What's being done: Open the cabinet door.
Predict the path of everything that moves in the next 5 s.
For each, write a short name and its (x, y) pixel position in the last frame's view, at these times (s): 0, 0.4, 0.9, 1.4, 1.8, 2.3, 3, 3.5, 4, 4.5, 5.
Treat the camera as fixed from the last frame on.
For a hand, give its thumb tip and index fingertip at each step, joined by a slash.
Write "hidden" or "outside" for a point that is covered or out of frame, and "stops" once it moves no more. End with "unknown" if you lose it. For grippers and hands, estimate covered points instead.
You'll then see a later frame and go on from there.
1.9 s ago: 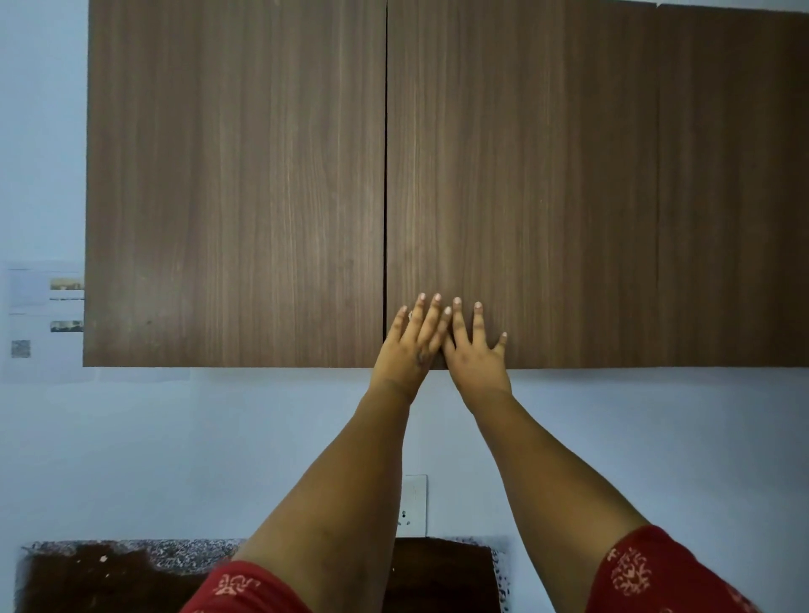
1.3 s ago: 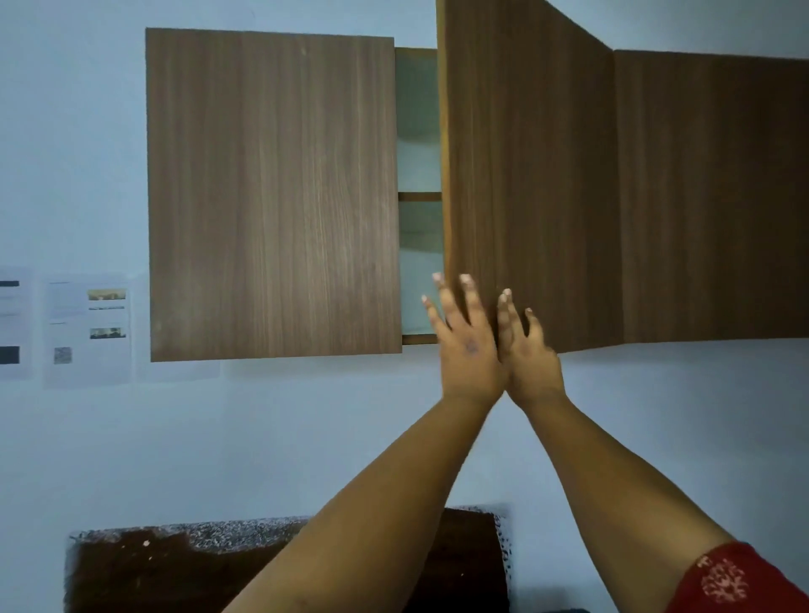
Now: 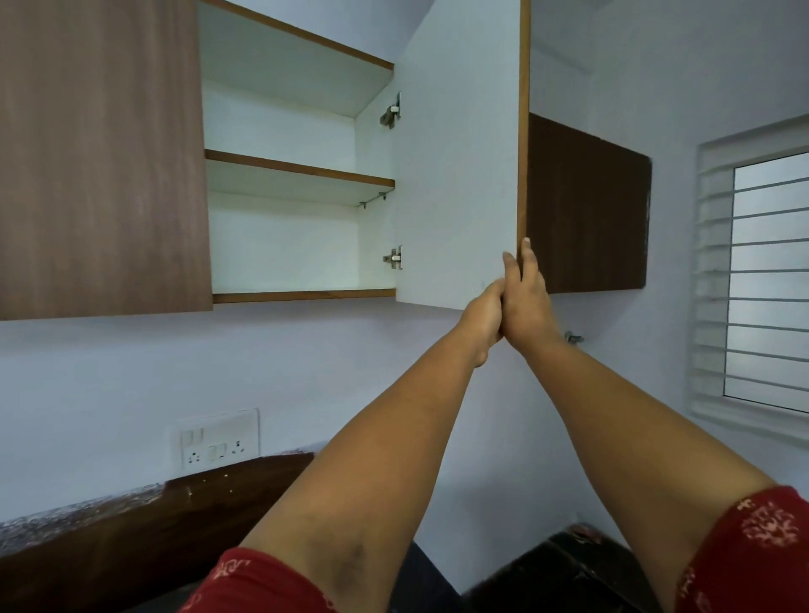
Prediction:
wooden cabinet door (right-hinged): (455, 158) (464, 161) (435, 189) stops
wooden cabinet door (left-hinged): (99, 149) (99, 149) (99, 149) (99, 149) (99, 149) (99, 149) (0, 139) outside outside outside outside
left hand: (502, 281)/(519, 292) (561, 286)/(568, 297) (462, 269)/(428, 251) (240, 310)/(198, 254) (184, 318)/(140, 267) (161, 321)/(119, 277) (139, 314)/(88, 294) (23, 370)/outside outside outside outside
right hand: (482, 272)/(492, 240) (554, 303)/(548, 251) (462, 270)/(471, 235) (282, 297)/(281, 260) (211, 293)/(236, 271) (185, 284)/(228, 271) (174, 288)/(198, 285) (33, 296)/(78, 285) outside unknown

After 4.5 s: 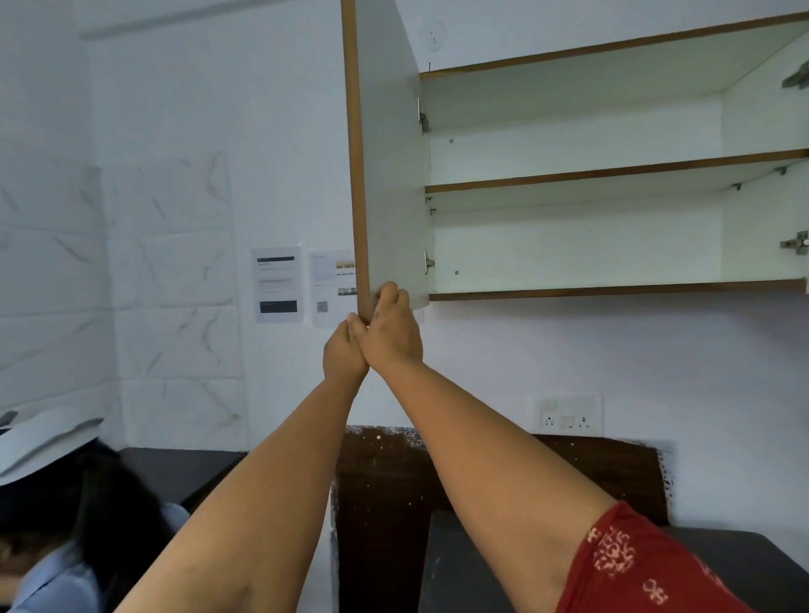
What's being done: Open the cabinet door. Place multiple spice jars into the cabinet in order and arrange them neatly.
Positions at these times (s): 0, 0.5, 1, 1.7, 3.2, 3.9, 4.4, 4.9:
wooden cabinet door (left-hinged): (386, 164) (389, 291) stops
glass jar of black pepper: outside outside outside outside (585, 534) (521, 440) (513, 411) (494, 263)
left hand: (358, 319)/(367, 329) (352, 335)/(378, 348) (497, 459)/(501, 469) (570, 589)/(569, 593) (570, 511)/(582, 529) (511, 440)/(507, 435) (499, 418)/(497, 409) (475, 270)/(478, 263)
right hand: (353, 309)/(378, 298) (373, 336)/(390, 328) (564, 456)/(577, 461) outside/(604, 598) (589, 499)/(582, 518) (541, 434)/(528, 439) (504, 416)/(510, 414) (481, 279)/(501, 266)

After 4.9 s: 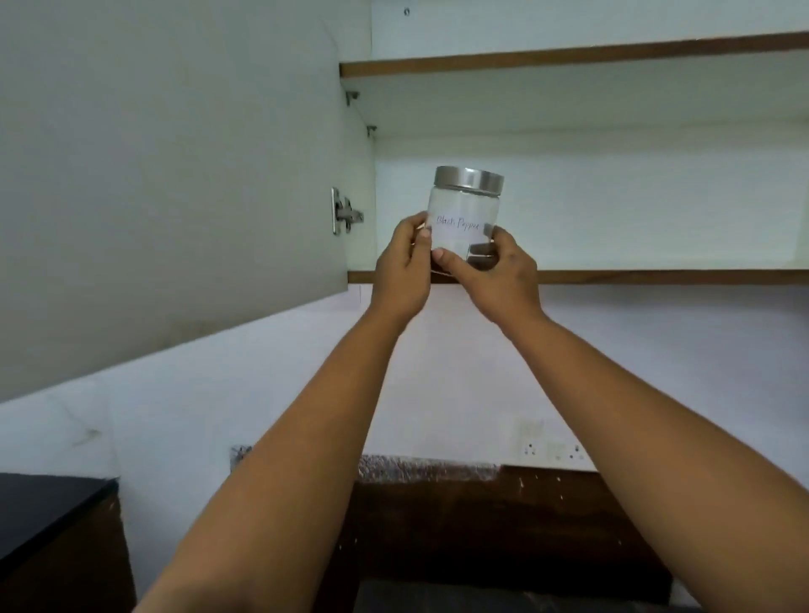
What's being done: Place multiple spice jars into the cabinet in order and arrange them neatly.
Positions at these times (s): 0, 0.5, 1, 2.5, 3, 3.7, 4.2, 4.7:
glass jar of black pepper: (463, 219) (420, 235) (387, 238) hidden hidden hidden hidden (388, 238)
glass jar of green fennel seeds: outside outside outside outside outside outside outside (460, 612)
left hand: (424, 231)/(431, 218) (416, 269)/(403, 277) (414, 269)/(401, 281) outside/(403, 586) outside outside outside outside
right hand: (434, 251)/(475, 226) (406, 259)/(448, 231) (377, 259)/(409, 244) outside/(481, 578) outside (440, 604)/outside (460, 607)/outside (480, 549)/(440, 589)

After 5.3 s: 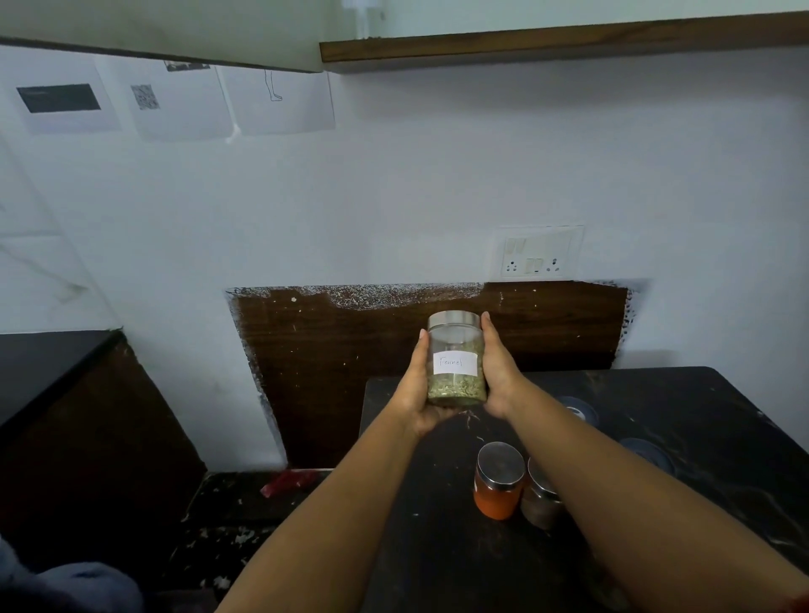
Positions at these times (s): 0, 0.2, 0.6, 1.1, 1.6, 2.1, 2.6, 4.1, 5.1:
glass jar of green fennel seeds: (455, 359) (457, 360) (452, 329) outside outside outside (418, 0) outside outside
left hand: (427, 334)/(466, 353) (428, 333)/(468, 354) (430, 299)/(463, 316) outside (412, 50)/(382, 42) (414, 52)/(380, 49) (412, 51)/(378, 52) (425, 110)/(382, 65) (545, 503)/(500, 474)
right hand: (482, 316)/(441, 338) (483, 318)/(442, 341) (483, 288)/(445, 309) (402, 50)/outside (419, 27)/outside (397, 39)/(442, 10) (393, 44)/(429, 19) (469, 74)/(508, 18) (548, 486)/(565, 428)

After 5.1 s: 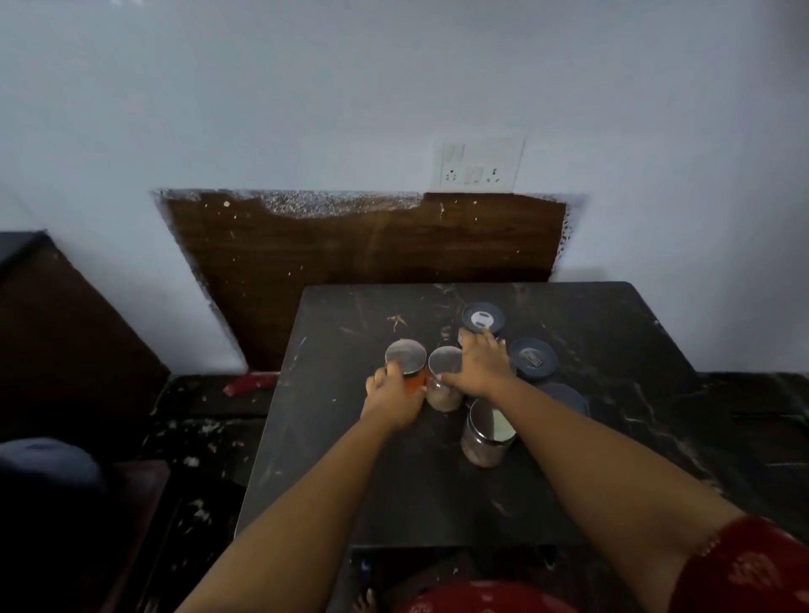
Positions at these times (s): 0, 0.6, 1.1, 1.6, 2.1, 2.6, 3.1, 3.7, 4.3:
glass jar of brown cinnamon: (444, 379) (455, 332) (489, 284) (499, 278) (475, 246) outside outside outside outside
left hand: (426, 385)/(397, 363) (415, 358)/(412, 374) (459, 277)/(476, 283) (461, 273)/(486, 275) (430, 230)/(475, 235) outside outside outside outside
right hand: (436, 373)/(463, 326) (437, 317)/(463, 290) (499, 237)/(488, 251) (536, 240)/(488, 250) (464, 250)/(464, 225) outside outside outside outside

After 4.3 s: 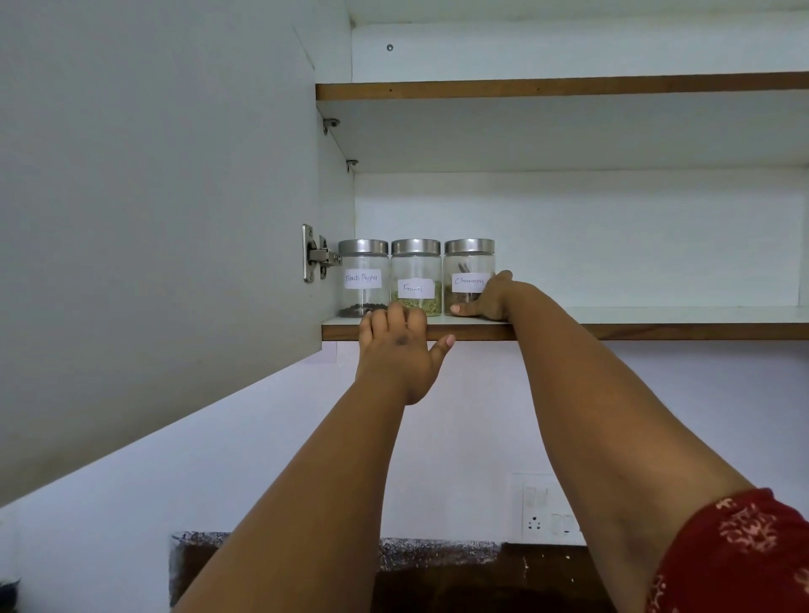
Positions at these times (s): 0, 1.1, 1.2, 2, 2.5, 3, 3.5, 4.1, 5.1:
glass jar of red chilli powder: outside outside outside outside outside outside outside outside (642, 196)
left hand: (446, 333)/(415, 320) (529, 540)/(479, 484) outside outside outside outside outside outside (545, 240)/(543, 255)
right hand: (450, 308)/(499, 282) (527, 526)/(558, 485) outside outside outside outside outside outside (571, 250)/(616, 209)

